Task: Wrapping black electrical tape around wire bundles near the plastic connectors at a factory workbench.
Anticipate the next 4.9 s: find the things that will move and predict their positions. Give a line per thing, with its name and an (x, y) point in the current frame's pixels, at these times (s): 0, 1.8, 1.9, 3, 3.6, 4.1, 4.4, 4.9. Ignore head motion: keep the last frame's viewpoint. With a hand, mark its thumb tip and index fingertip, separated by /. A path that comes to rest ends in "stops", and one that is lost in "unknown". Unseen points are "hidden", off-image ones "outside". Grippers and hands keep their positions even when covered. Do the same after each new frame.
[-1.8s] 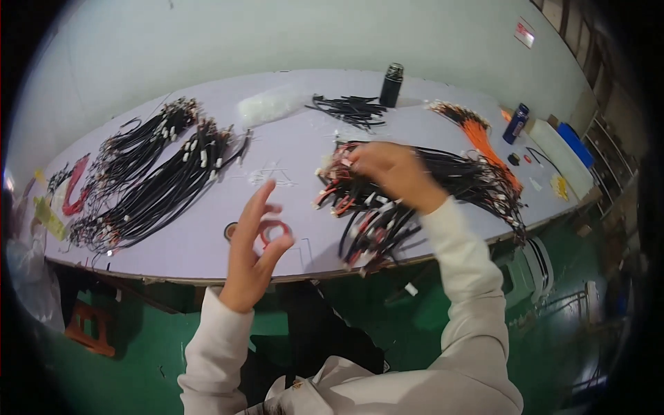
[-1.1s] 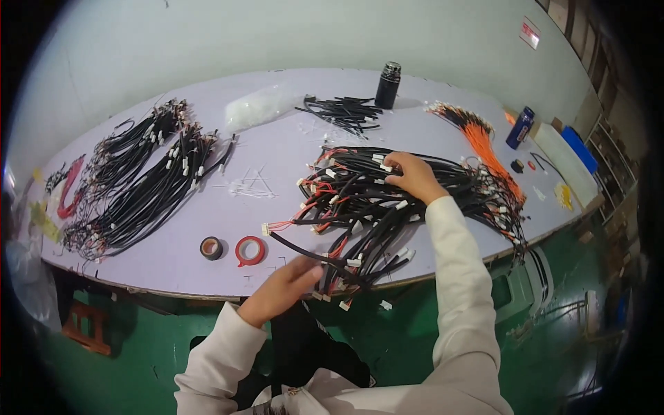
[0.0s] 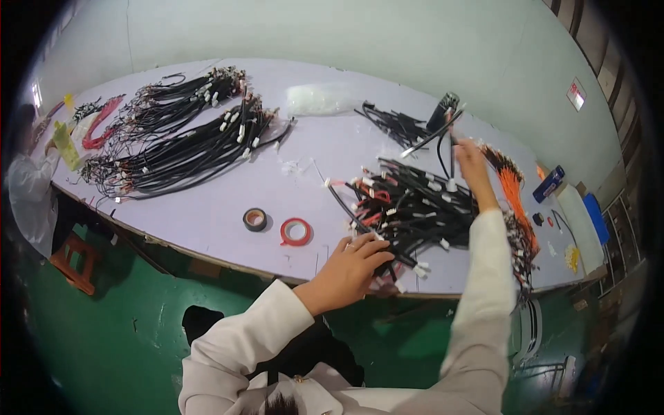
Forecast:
black sleeved wire harness with white connectors: (448, 137) (92, 357) (99, 355) (189, 328) (177, 329) (146, 360) (125, 371) (130, 375)
left hand: (358, 269)/(381, 249) (83, 324)/(85, 319) (88, 319)/(93, 310) (162, 320)/(180, 316) (162, 325)/(177, 324) (80, 353)/(79, 342) unknown
right hand: (447, 151)/(442, 153) (239, 394)/(224, 377) (231, 388)/(220, 375) (200, 334)/(196, 333) (184, 331)/(184, 340) (240, 350)/(237, 348) (264, 343)/(264, 343) (257, 360)/(256, 357)

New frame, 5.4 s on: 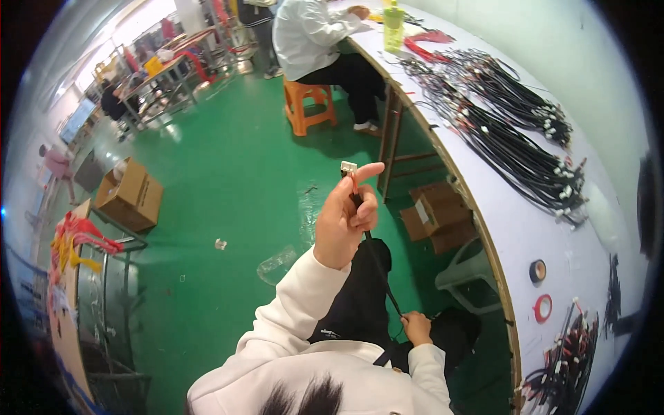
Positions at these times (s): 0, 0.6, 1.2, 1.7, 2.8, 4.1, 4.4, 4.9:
black sleeved wire harness with white connectors: (369, 241) (419, 255) (456, 308) (457, 316) (451, 312) (444, 330) stops
black electrical tape roll: (537, 271) (537, 271) (537, 271) (537, 271) (496, 322) (449, 336) (450, 337) (455, 312)
left hand: (348, 177)/(378, 168) (423, 227)/(442, 238) (454, 320)/(458, 326) (452, 319)/(445, 333) (448, 316)/(443, 320) (442, 331)/(432, 334) (439, 325)/(435, 324) (428, 329)/(431, 327)
right hand: (404, 320)/(406, 317) (427, 302)/(430, 293) (474, 301)/(464, 303) (474, 310)/(462, 318) (500, 328)/(488, 316) (444, 346)/(445, 322) (440, 350)/(445, 323) (490, 346)/(480, 320)

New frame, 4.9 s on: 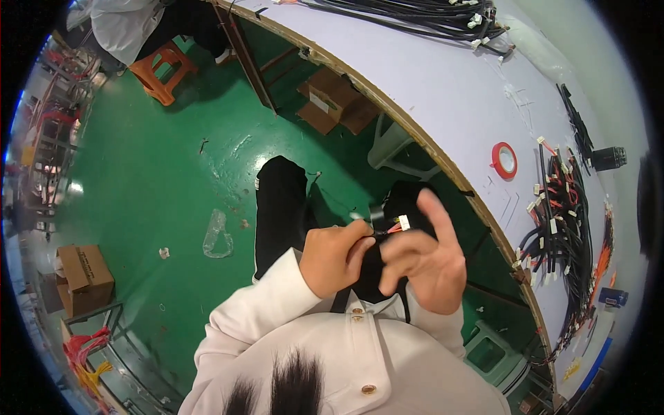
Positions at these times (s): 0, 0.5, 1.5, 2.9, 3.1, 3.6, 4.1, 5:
black sleeved wire harness with white connectors: (378, 232) (373, 241) (373, 220) (364, 231) (360, 225) (361, 233) (362, 249) (358, 240)
black electrical tape roll: (378, 217) (367, 219) (371, 210) (363, 213) (355, 207) (363, 226) (350, 229) (365, 246)
left hand: (362, 241)/(364, 239) (368, 239)/(365, 253) (352, 234)/(356, 228) (351, 241)/(352, 234) (350, 230)/(352, 245) (354, 238)/(354, 250) (350, 249)/(338, 271) (352, 250)/(349, 272)
right hand: (451, 246)/(422, 209) (375, 247)/(370, 192) (422, 234)/(378, 234) (397, 268)/(367, 257) (365, 263)/(354, 236) (359, 249)/(349, 222) (365, 253)/(349, 234) (360, 262)/(350, 241)

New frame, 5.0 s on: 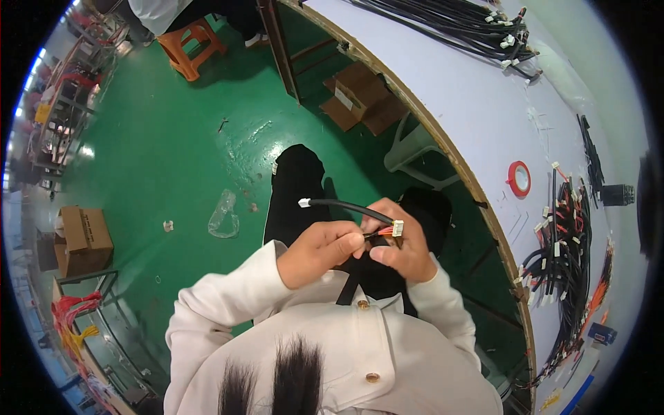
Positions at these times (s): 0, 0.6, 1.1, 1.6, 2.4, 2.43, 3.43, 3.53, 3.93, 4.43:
black sleeved wire harness with white connectors: (371, 234) (293, 165) (275, 171) (269, 197) (174, 258) (173, 259) (179, 256) (179, 257) (180, 272) (178, 278)
black electrical tape roll: (380, 240) (471, 197) (474, 125) (495, 164) hidden hidden hidden hidden hidden hidden
left hand: (366, 243)/(359, 265) (295, 181)/(310, 181) (271, 180)/(294, 185) (291, 206)/(311, 205) (197, 247)/(193, 226) (194, 247)/(191, 225) (184, 246)/(202, 234) (183, 250)/(201, 237) (186, 250)/(211, 245) (180, 273)/(212, 258)
right hand: (370, 257)/(364, 234) (434, 182)/(438, 187) (476, 124)/(482, 107) (277, 184)/(293, 203) (157, 254)/(189, 257) (153, 257)/(185, 257) (164, 258)/(176, 251) (163, 257)/(170, 249) (163, 281)/(163, 269) (170, 278)/(166, 265)

